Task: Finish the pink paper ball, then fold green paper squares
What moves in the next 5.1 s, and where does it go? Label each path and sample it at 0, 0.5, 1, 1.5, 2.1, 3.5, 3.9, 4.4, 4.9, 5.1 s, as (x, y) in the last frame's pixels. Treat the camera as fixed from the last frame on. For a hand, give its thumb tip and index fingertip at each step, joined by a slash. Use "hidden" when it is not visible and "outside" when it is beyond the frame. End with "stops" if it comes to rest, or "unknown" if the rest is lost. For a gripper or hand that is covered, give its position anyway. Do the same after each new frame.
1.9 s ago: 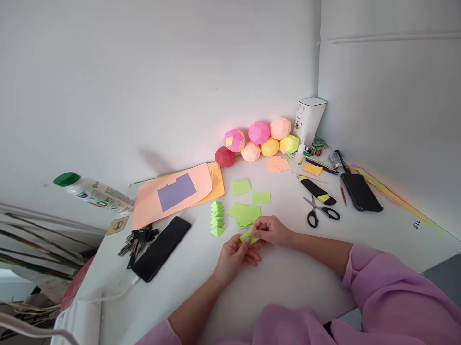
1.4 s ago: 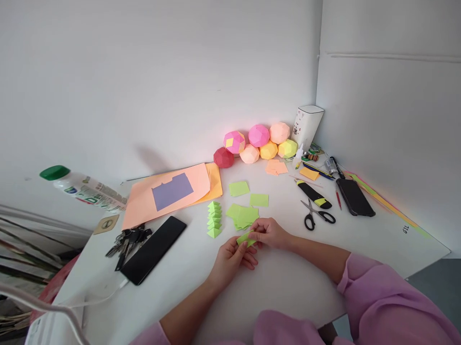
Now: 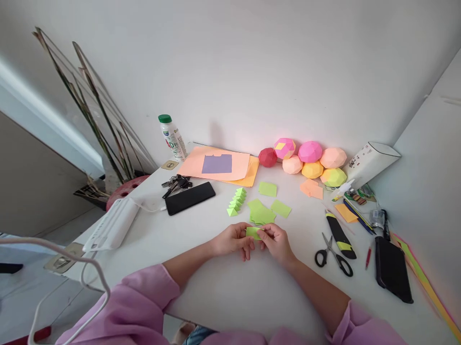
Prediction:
green paper square: (253, 233) (254, 229) (253, 231) (242, 240) (245, 241) (245, 237) (245, 240) (243, 239) (245, 244) (250, 242)
left hand: (256, 237)/(256, 234) (198, 203)/(199, 192) (212, 204)/(213, 193) (249, 248)/(247, 241) (250, 247)/(245, 251) (249, 243)/(242, 249) (251, 245)/(244, 251) (247, 243)/(242, 246) (250, 250)/(241, 251) (249, 246)/(242, 250)
right hand: (258, 230)/(260, 234) (259, 227)/(262, 232) (258, 230)/(261, 234) (249, 238)/(251, 242) (250, 239)/(253, 244) (249, 241)/(253, 249) (249, 252)/(250, 251) (255, 248)/(254, 245) (246, 256)/(252, 258) (250, 253)/(250, 254)

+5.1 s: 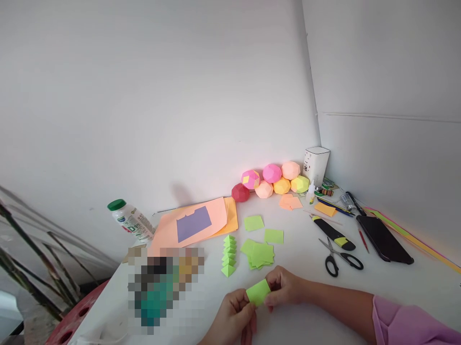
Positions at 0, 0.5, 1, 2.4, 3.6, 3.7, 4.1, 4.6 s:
green paper square: (259, 292) (255, 285) (255, 289) (255, 291) (261, 304) (262, 308) (261, 313) (259, 313)
left hand: (259, 298)/(255, 308) (245, 280)/(253, 281) (249, 290)/(254, 285) (247, 285)/(256, 290) (254, 306)/(262, 300) (255, 306)/(263, 302) (256, 305)/(262, 309) (254, 304)/(260, 303)
right hand: (264, 305)/(265, 307) (260, 296)/(265, 298) (257, 294)/(260, 299) (259, 298)/(264, 303) (259, 301)/(268, 297) (258, 304)/(268, 297) (258, 307)/(267, 301) (257, 309)/(266, 303)

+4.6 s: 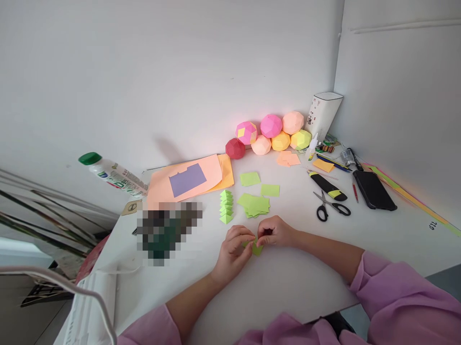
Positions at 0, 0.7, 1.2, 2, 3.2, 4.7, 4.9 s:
left hand: (253, 242)/(258, 242) (256, 245)/(261, 249) (252, 245)/(254, 249) (254, 243)/(257, 248) (253, 245)/(259, 244) (254, 245)/(258, 248) (254, 247)/(257, 251)

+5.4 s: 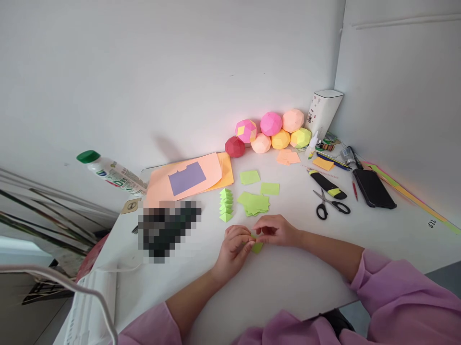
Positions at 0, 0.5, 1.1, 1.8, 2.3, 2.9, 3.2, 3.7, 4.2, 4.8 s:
green paper square: (257, 246) (254, 245) (254, 244) (251, 241) (257, 235) (260, 231) (254, 229) (255, 237) (253, 233) (254, 231)
left hand: (254, 241)/(256, 245) (248, 237)/(255, 235) (246, 232)/(244, 238) (238, 229)/(242, 240) (245, 232)/(241, 240) (245, 233)/(235, 242) (246, 232)/(250, 228) (249, 237)/(255, 228) (249, 234)/(256, 230) (254, 239)/(257, 238)
right hand: (257, 242)/(253, 234) (264, 221)/(260, 223) (279, 203)/(275, 208) (252, 254)/(255, 240) (257, 246)/(256, 236) (265, 238)/(255, 226) (259, 231)/(260, 233) (259, 239)/(259, 241) (257, 239)/(257, 241) (258, 237)/(255, 237)

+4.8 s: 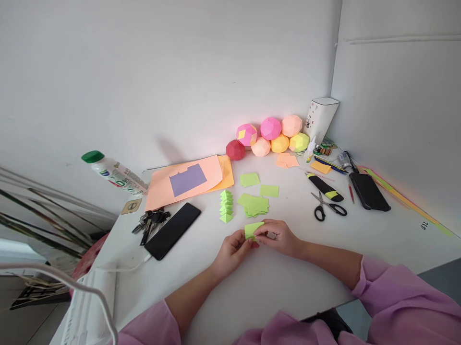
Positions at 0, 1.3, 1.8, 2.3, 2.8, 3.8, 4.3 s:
left hand: (254, 239)/(257, 238) (249, 234)/(253, 234) (250, 234)/(253, 234) (253, 237)/(255, 237) (253, 238)/(255, 242) (254, 242)/(252, 248) (254, 237)/(248, 247)

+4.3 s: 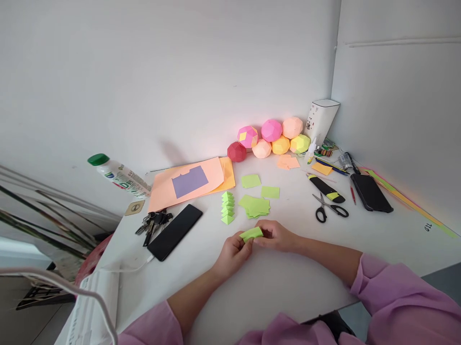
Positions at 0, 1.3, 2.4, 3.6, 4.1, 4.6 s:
left hand: (255, 239)/(249, 249) (252, 237)/(252, 238) (243, 228)/(246, 229) (243, 228)/(249, 230) (253, 239)/(256, 231) (253, 237)/(257, 236)

